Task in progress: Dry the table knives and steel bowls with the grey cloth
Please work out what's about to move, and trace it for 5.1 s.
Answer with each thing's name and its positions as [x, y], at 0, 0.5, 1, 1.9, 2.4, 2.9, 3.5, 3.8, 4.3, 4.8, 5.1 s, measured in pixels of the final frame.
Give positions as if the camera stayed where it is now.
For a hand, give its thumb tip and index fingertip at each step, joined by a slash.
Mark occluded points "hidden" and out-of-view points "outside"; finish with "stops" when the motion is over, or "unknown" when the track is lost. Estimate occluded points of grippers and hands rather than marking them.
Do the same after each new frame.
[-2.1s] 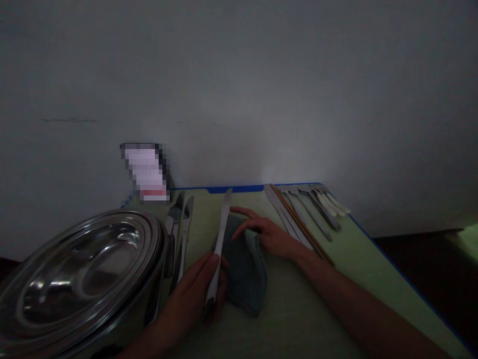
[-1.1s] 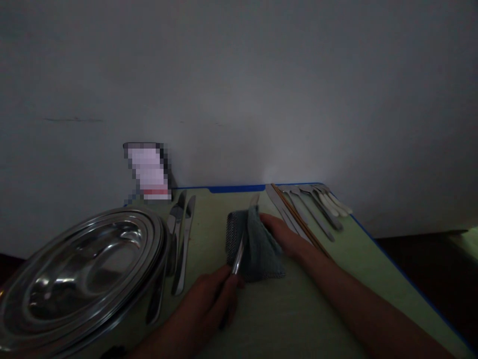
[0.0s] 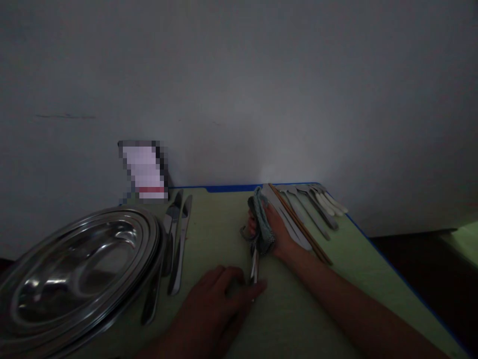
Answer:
steel table knife: [255, 256] [250, 259] [244, 262] [240, 270] [239, 272] [236, 276] [234, 277] [232, 279] [241, 257] [257, 263] [256, 264]
grey cloth: [260, 223] [251, 223] [244, 227] [236, 233] [236, 234] [239, 237] [238, 240] [240, 241] [253, 226] [269, 227] [264, 230]
left hand: [240, 303]/[264, 285] [239, 304]/[261, 294] [229, 307]/[254, 260] [231, 297]/[247, 257] [230, 296]/[241, 261] [229, 296]/[243, 265] [226, 296]/[245, 256] [226, 295]/[242, 264] [224, 296]/[250, 273] [244, 338]/[250, 336] [250, 317]/[237, 313]
right hand: [260, 200]/[256, 207] [241, 219]/[245, 209] [237, 228]/[240, 206] [239, 220]/[236, 210] [239, 221]/[236, 212] [249, 206]/[241, 210] [240, 221]/[234, 214] [247, 210]/[238, 214] [260, 200]/[256, 205] [263, 203]/[267, 212] [260, 205]/[266, 215]

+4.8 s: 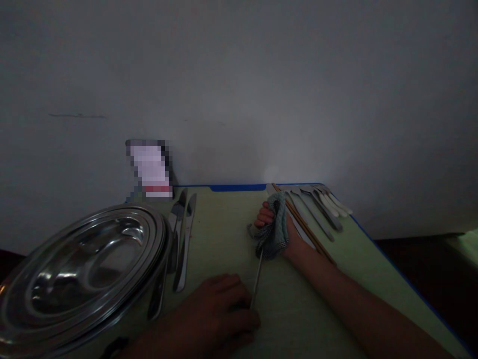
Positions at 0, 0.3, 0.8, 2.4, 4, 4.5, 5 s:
steel table knife: [261, 261] [260, 263] [243, 264] [243, 239] [252, 269] [251, 269] [248, 277]
grey cloth: [273, 226] [268, 229] [251, 244] [239, 247] hidden hidden [252, 240]
left hand: [248, 335]/[254, 333] [254, 315]/[241, 310] [242, 282]/[236, 301] [242, 286]/[232, 305] [235, 318]/[240, 311] [234, 323]/[258, 298] [246, 314]/[241, 323]
right hand: [267, 203]/[270, 211] [263, 204]/[269, 215] [253, 214]/[252, 225] [250, 219]/[236, 223] unknown

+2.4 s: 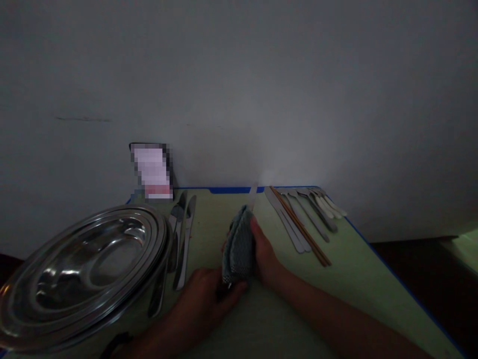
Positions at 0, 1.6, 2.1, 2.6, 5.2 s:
steel table knife: [242, 239] [250, 269] [249, 269] [246, 276] [253, 282]
grey cloth: [238, 246] hidden hidden [251, 241] [256, 243]
left hand: [241, 284]/[230, 303] [233, 316]/[238, 309] [233, 321]/[256, 296] [244, 312]/[240, 321] [251, 339]/[253, 330]

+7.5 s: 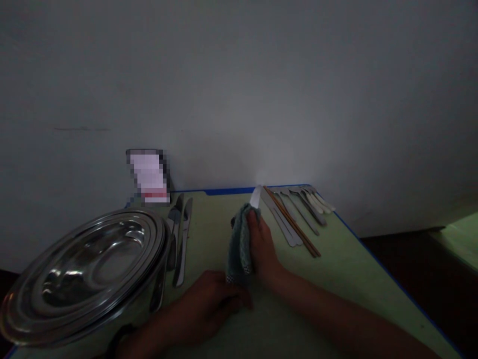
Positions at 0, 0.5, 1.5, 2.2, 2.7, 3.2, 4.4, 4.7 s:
steel table knife: [245, 239] [254, 254] [253, 223] [237, 192] [232, 198] [236, 247] [173, 215] [245, 214]
grey cloth: [240, 244] hidden hidden [256, 257] [319, 231] [295, 272] [269, 271] [269, 271]
left hand: [243, 302]/[252, 314] [239, 305]/[253, 312] [239, 287]/[250, 281] [220, 157]/[232, 165] [178, 184]/[183, 185] unknown

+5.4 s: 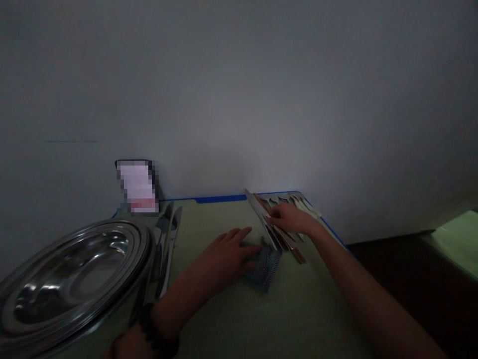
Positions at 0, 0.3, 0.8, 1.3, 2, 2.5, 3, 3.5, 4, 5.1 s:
grey cloth: [261, 267] [255, 268] [255, 268] [238, 272] [232, 251] [230, 248] [231, 246] [232, 247] [232, 241] [233, 233]
steel table knife: [169, 251] [169, 251] [169, 251] [169, 251] [170, 248] [204, 252] [202, 263] [207, 259] [205, 269] [210, 246]
left hand: [251, 266]/[262, 249] [241, 265]/[257, 253] [242, 266]/[257, 253] [193, 234]/[200, 219] [214, 267]/[205, 242] [211, 274]/[204, 246] [180, 288]/[199, 271] [192, 272]/[200, 271] [211, 260]/[213, 267] [208, 250]/[213, 231]
right hand: [269, 219]/[274, 226] [267, 221]/[267, 216] [267, 221]/[268, 217] [227, 259]/[222, 244] [229, 238]/[227, 232] [229, 235]/[227, 229] [229, 233]/[228, 228] [230, 234]/[229, 227] [229, 248]/[231, 238] [250, 219]/[235, 217]

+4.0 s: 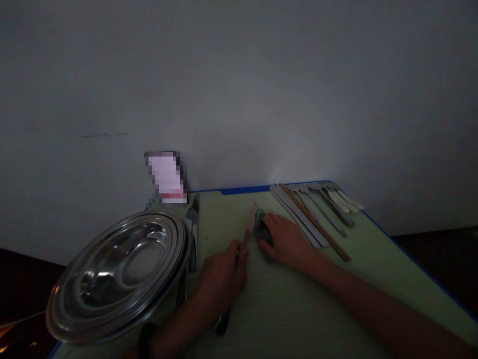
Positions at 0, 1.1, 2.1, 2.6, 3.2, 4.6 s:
grey cloth: [264, 232] [265, 223] [267, 214] [290, 222] [270, 219] [279, 219]
steel table knife: [239, 259] [242, 237] [256, 243] [263, 248] [262, 242] [267, 252]
left hand: [246, 251]/[247, 257] [243, 241]/[244, 221] [253, 257]/[255, 240] [260, 266]/[269, 253] [260, 263]/[266, 243] [257, 277]/[257, 284]
right hand: [262, 239]/[262, 229] [283, 209]/[265, 207] [275, 203]/[274, 201] [294, 196]/[288, 209] [279, 201]/[271, 204] [288, 199]/[282, 204]

